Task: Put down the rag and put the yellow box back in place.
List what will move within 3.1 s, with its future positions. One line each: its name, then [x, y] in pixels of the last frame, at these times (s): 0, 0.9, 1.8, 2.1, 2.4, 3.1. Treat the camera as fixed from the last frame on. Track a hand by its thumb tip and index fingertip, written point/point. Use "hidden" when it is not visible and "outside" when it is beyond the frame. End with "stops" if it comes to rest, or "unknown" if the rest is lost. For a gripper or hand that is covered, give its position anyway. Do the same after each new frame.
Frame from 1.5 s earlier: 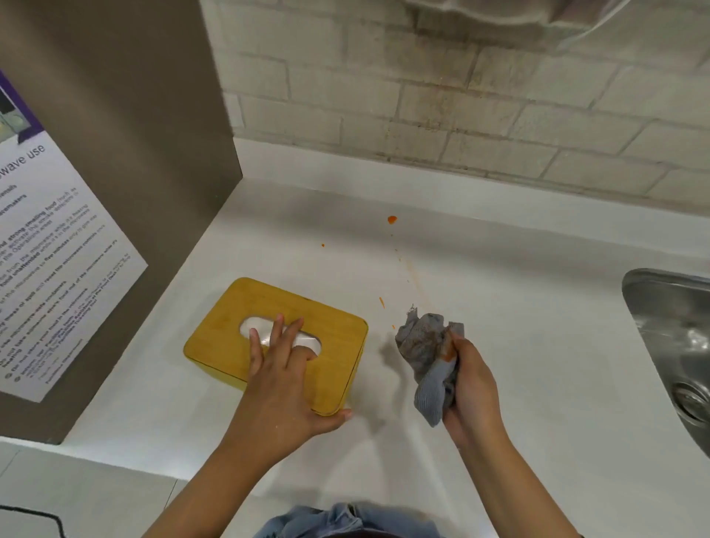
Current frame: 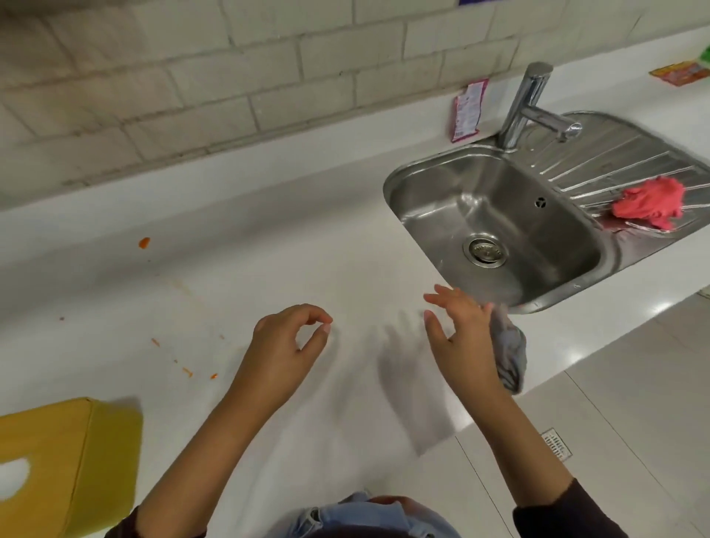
yellow tissue box: [50, 471] outside outside outside outside outside
left hand: [327, 324]/[334, 324] outside outside outside outside outside
right hand: [427, 314]/[423, 300] outside/[14, 449] outside outside [11, 257]/[23, 215] [16, 255]/[43, 220]

